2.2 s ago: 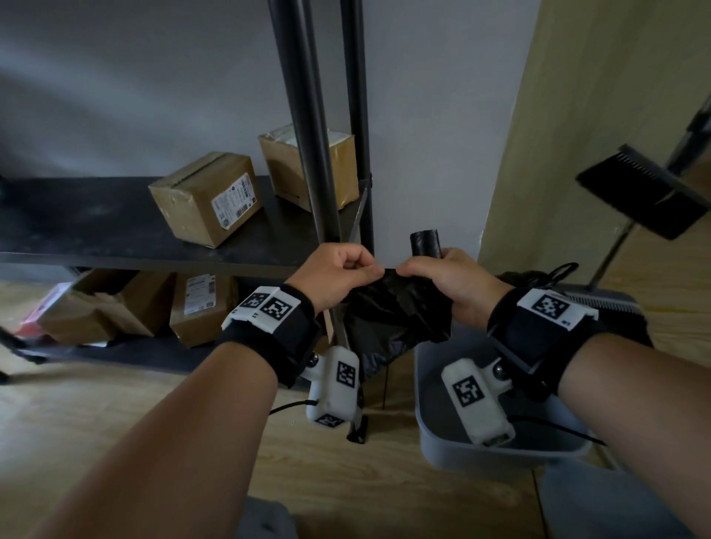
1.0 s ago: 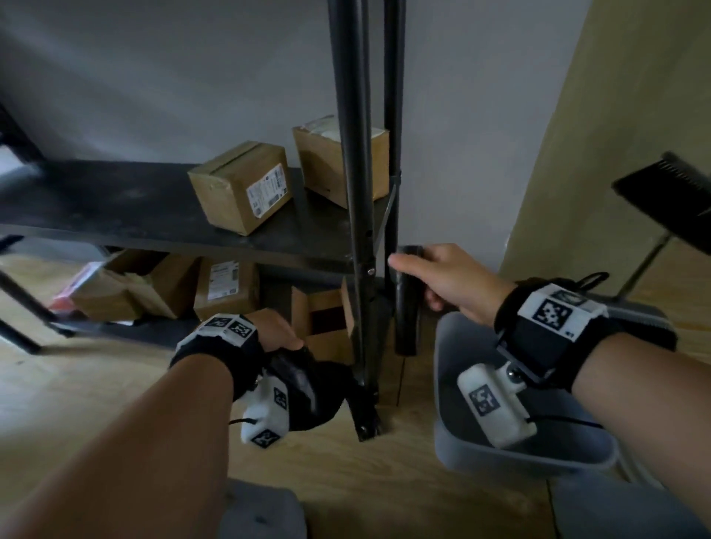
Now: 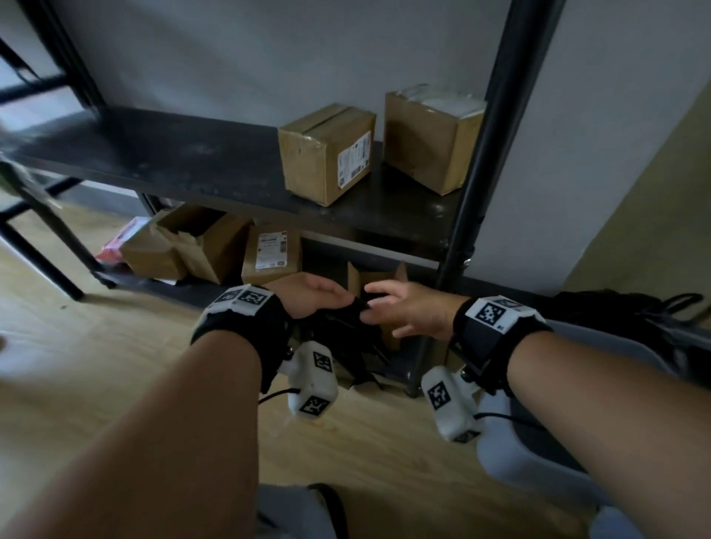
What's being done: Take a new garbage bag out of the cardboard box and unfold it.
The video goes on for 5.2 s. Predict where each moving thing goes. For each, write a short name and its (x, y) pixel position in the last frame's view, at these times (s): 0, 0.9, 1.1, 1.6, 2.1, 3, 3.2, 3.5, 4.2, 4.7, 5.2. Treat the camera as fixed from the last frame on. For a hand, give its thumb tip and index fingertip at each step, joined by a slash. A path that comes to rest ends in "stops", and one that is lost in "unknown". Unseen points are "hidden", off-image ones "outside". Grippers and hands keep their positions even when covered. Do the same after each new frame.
new black garbage bag: (342, 336) (634, 318) (611, 287) (628, 311) (640, 296) (632, 290) (622, 295) (627, 288) (639, 272) (645, 284) (676, 283)
left hand: (353, 296)/(355, 303) (560, 318)/(565, 320) (583, 253)/(591, 259) (597, 288)/(592, 291) (612, 295)/(624, 299) (612, 286)/(610, 285) (606, 286)/(600, 286) (606, 307)/(595, 303) (598, 218)/(600, 233) (655, 291)/(645, 280) (611, 292)/(609, 290)
right hand: (360, 316)/(363, 294) outside (682, 254)/(643, 285) (655, 270)/(658, 268) (663, 274)/(669, 277) (633, 277)/(636, 292) (634, 284)/(638, 298) (655, 275)/(668, 285) (702, 277)/(701, 286) (685, 264)/(685, 272) outside

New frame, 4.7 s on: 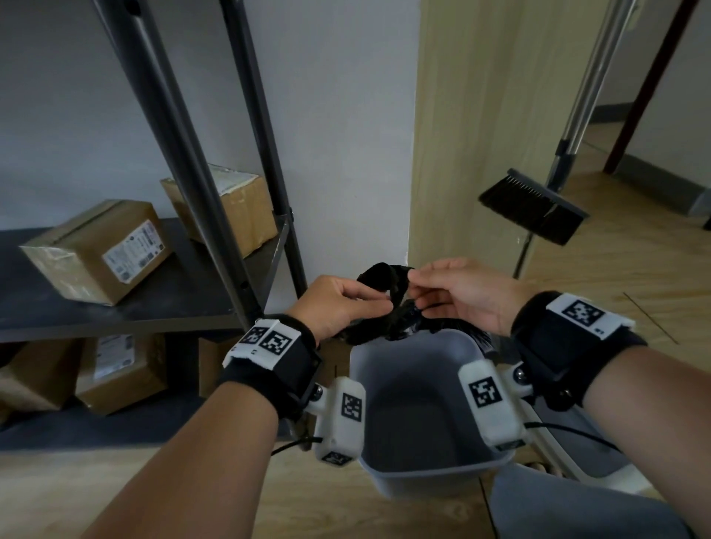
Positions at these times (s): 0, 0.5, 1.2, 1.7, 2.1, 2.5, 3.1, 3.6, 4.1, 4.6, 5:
new black garbage bag: (387, 300) (411, 291) (408, 298) (373, 290) (382, 308) (392, 306) (398, 301) (431, 294) (406, 293) (396, 317) (406, 307)
left hand: (392, 305)/(389, 296) (372, 313)/(368, 312) (390, 341)/(387, 344) (382, 266)/(377, 296) (378, 268)/(387, 282) (383, 291)/(388, 284) (373, 284)/(378, 282) (353, 268)/(331, 267) (328, 244)/(341, 242) (332, 240)/(343, 243) (342, 216)/(322, 223)
right hand: (406, 276)/(406, 284) (450, 249)/(449, 257) (452, 239)/(447, 241) (385, 295)/(379, 290) (391, 283)/(387, 293) (404, 278)/(400, 290) (412, 261)/(411, 266) (543, 238)/(524, 240) (448, 255)/(465, 278) (414, 294)/(410, 300) (401, 283)/(426, 277)

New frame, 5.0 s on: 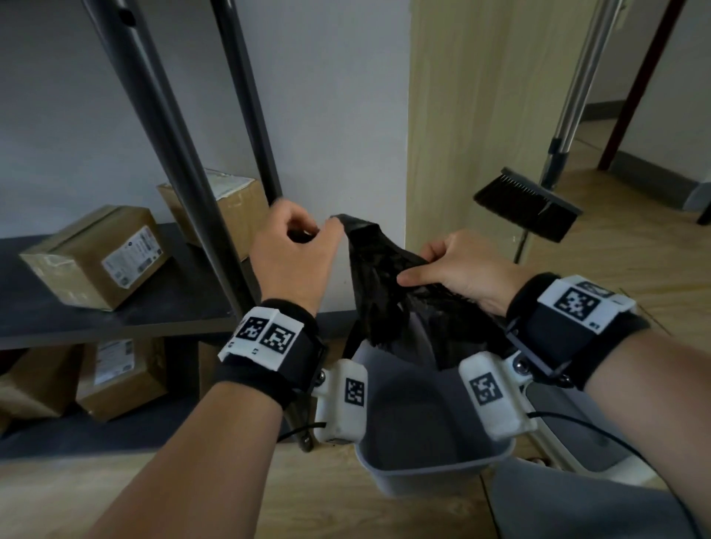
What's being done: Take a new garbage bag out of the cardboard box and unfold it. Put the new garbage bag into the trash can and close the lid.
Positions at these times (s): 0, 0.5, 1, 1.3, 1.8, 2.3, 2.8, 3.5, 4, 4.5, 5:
new black garbage bag: (402, 306) (390, 324) (377, 316) (382, 323) (383, 318) (383, 313) (385, 292) (398, 339) (393, 346) (412, 381) (426, 432)
left hand: (337, 218)/(318, 225) (378, 273)/(385, 281) (382, 273)/(382, 278) (388, 273)/(390, 279) (378, 274)/(389, 280) (377, 273)/(389, 279) (343, 256)/(351, 262) (362, 309)/(362, 292) (381, 306)/(376, 313) (319, 395)/(320, 387) (391, 388)/(390, 392)
right hand: (397, 283)/(421, 276) (389, 279)/(387, 285) (379, 284)/(382, 285) (390, 283)/(388, 286) (391, 272)/(392, 280) (394, 277)/(395, 280) (465, 285)/(461, 294) (419, 273)/(428, 288) (406, 314)/(407, 294) (490, 347)/(504, 356) (497, 376)/(510, 380)

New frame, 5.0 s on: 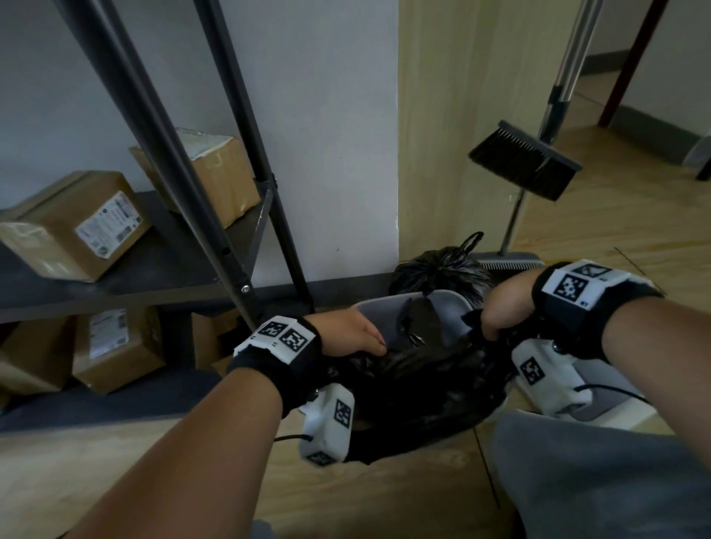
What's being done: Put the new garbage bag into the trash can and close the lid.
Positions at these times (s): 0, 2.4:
new black garbage bag: (420, 389) (420, 373)
left hand: (384, 348)/(384, 353) (344, 329)/(350, 325)
right hand: (491, 334)/(503, 336) (490, 339)/(490, 343)

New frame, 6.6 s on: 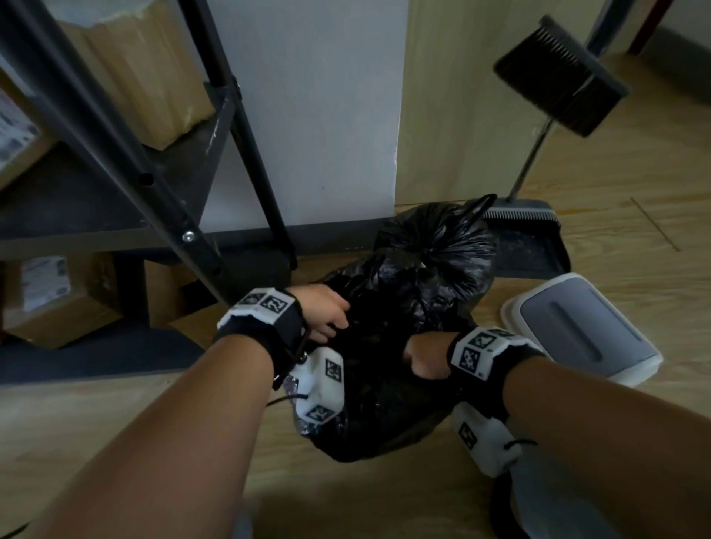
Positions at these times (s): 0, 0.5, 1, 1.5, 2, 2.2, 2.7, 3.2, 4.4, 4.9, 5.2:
new black garbage bag: (383, 361) (381, 355) (404, 349) (401, 348) (404, 347) (402, 346) (407, 348) (417, 470) stops
grey and white swing lid: (581, 331) (581, 331) (581, 331) (581, 331) (570, 316) (572, 316) (562, 306) (671, 280) (449, 406) (437, 419) (433, 408)
left hand: (346, 328)/(349, 315) (295, 313)/(296, 297) (315, 302)/(313, 289) (313, 298)/(319, 297) (317, 301)/(323, 297) (318, 299)/(313, 289) (323, 302)/(317, 297) (309, 286)/(306, 276) (338, 277)/(318, 309) (348, 285)/(329, 309) (342, 281)/(334, 304)
right hand: (415, 359)/(406, 359) (445, 293)/(450, 298) (491, 256)/(506, 306) (527, 331)/(531, 335) (530, 351)/(532, 358) (529, 355)/(536, 350) (530, 343)/(540, 344) (568, 282)/(588, 301) (430, 405)/(433, 393) (412, 420)/(431, 418) (429, 265)/(449, 278)

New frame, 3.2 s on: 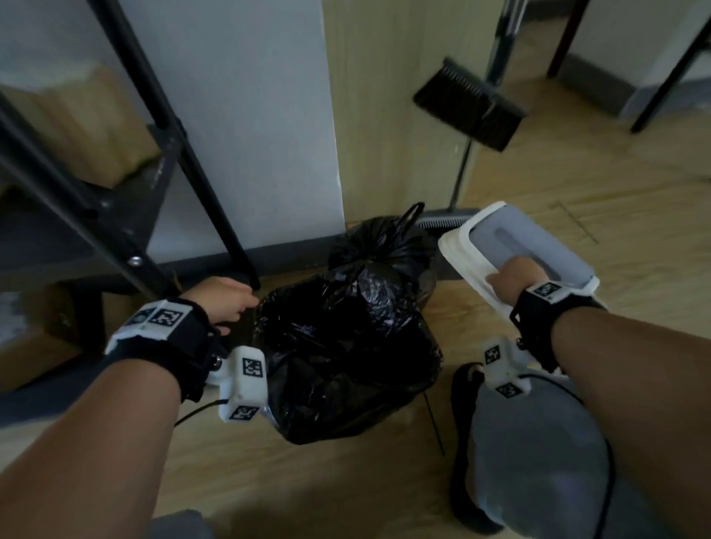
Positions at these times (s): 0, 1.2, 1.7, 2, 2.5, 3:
grey and white swing lid: (522, 261) (319, 359) (314, 371) (324, 369) (330, 333) (331, 315)
left hand: (258, 299)/(257, 291) (278, 287)/(266, 319) (289, 293)/(279, 319) (285, 291)/(284, 314) (286, 285)/(292, 290) (286, 274)/(292, 277)
right hand: (489, 276)/(503, 290) (369, 392)/(371, 381) (354, 407)/(366, 401) (356, 270)/(376, 279) (391, 250)/(399, 278) (392, 243)/(401, 266)

